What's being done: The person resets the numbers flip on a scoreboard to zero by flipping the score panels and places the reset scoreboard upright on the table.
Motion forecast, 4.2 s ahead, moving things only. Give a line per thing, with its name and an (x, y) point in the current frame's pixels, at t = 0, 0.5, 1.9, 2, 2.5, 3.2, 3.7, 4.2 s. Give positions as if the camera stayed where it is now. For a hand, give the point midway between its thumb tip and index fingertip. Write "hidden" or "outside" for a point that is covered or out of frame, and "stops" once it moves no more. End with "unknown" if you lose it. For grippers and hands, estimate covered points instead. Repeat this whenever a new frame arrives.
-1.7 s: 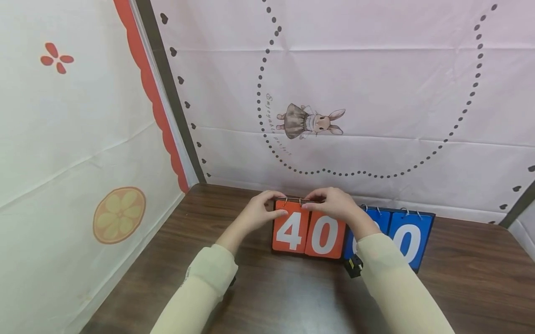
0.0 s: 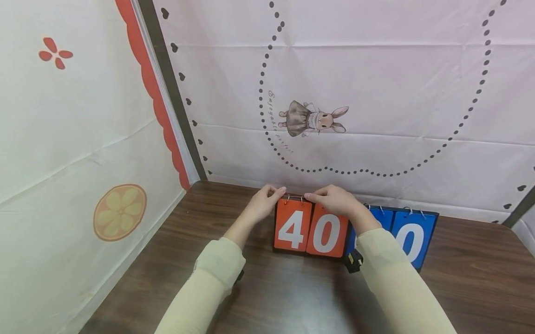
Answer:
red number card 3 (4 on reverse): hidden hidden (297, 184) (296, 179) (297, 169) (300, 168) (299, 169) (297, 205)

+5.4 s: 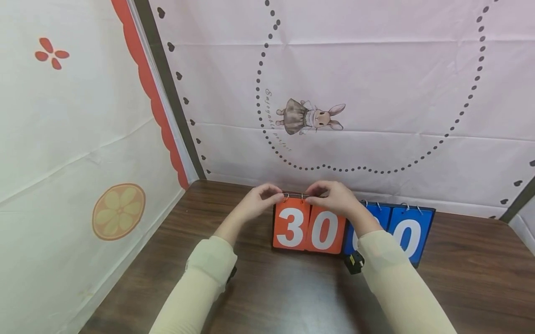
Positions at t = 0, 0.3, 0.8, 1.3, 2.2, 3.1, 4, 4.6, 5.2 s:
red number card 2 (3 on reverse): hidden hidden hidden (293, 191) (295, 176) (291, 224) stops
red number card 1 (2 on reverse): hidden hidden hidden hidden hidden hidden (292, 193) (295, 166) (295, 172)
left hand: (270, 192) (267, 190) (270, 192) (272, 188) (270, 195) (267, 188) (271, 190) (268, 181) (272, 196)
right hand: (295, 197) (296, 193) (296, 194) (293, 195) (298, 197) (294, 194) (294, 193) (299, 180) (297, 198)

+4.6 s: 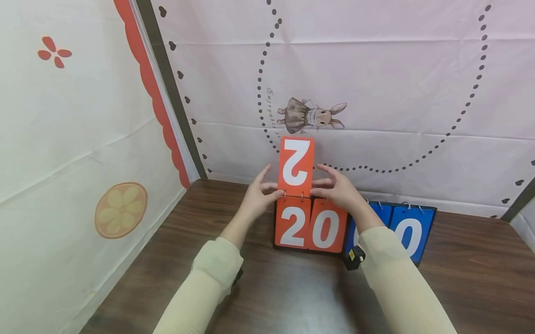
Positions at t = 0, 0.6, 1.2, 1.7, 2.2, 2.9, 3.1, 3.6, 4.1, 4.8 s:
red number card 1 (2 on reverse): (296, 165) (296, 171) (296, 173) (297, 167) (294, 228) (292, 222) stops
left hand: (269, 180) (273, 195) (272, 189) (272, 188) (271, 193) (268, 189) (269, 190) (269, 191) (274, 192) (274, 189)
right hand: (300, 179) (298, 197) (299, 194) (299, 193) (299, 194) (296, 194) stops

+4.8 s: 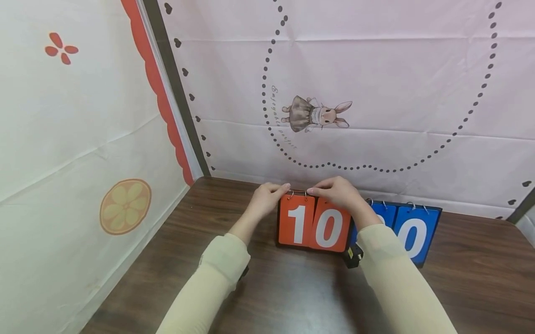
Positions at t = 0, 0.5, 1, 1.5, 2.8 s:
red number card 0 (1 on reverse): hidden (298, 174) (300, 163) (301, 166) (294, 220)

